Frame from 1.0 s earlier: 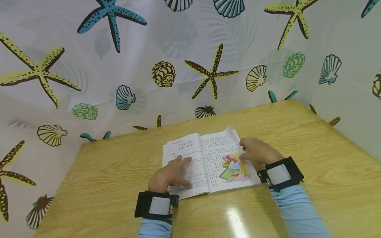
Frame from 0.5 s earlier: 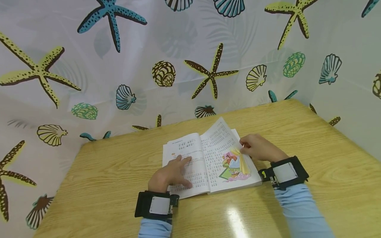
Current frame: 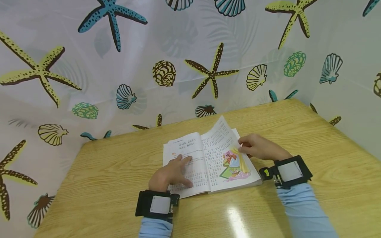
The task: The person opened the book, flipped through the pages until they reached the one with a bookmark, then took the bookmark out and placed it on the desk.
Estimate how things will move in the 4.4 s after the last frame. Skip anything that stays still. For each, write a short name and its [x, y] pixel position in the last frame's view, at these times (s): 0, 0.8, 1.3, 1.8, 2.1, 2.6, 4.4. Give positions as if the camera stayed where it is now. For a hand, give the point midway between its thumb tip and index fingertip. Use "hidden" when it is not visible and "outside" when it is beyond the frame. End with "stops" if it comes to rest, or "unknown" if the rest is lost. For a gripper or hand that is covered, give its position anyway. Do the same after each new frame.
right hand: [234, 146] [205, 150] [202, 171] [202, 172] [202, 172] [202, 172] [241, 154]

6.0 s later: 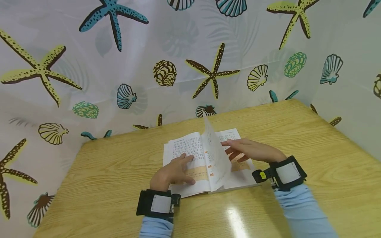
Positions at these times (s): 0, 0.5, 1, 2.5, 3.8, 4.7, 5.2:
right hand: [222, 145] [206, 167] [205, 168] [226, 161] [244, 155] unknown

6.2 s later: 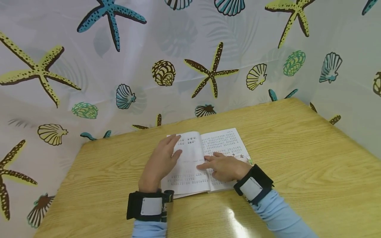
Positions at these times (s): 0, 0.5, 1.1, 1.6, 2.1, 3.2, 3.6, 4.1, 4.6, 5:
left hand: [182, 143] [196, 167] unknown
right hand: [206, 168] [206, 169] [223, 159] [236, 155] [240, 151] [238, 144] [215, 148] [205, 167] [206, 167] unknown

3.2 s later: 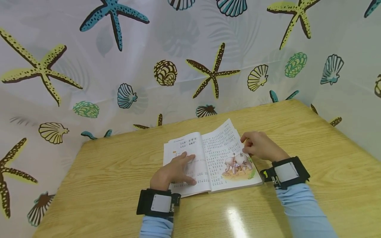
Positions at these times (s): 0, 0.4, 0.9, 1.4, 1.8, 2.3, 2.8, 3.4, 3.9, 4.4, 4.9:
right hand: [239, 145] [216, 148] [206, 167] [207, 167] unknown

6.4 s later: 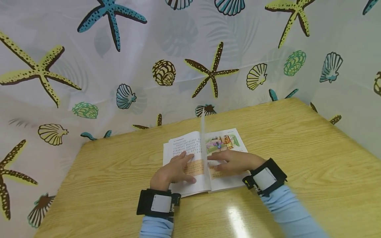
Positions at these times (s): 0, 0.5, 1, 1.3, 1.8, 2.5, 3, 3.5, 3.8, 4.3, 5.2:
right hand: [210, 161] [206, 168] unknown

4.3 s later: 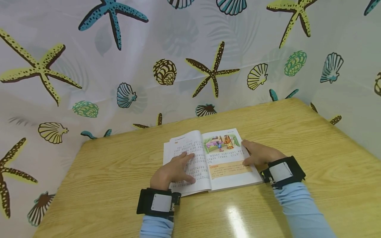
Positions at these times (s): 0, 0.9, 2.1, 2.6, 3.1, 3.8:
right hand: [240, 152] [239, 145] [210, 157] [207, 163] stops

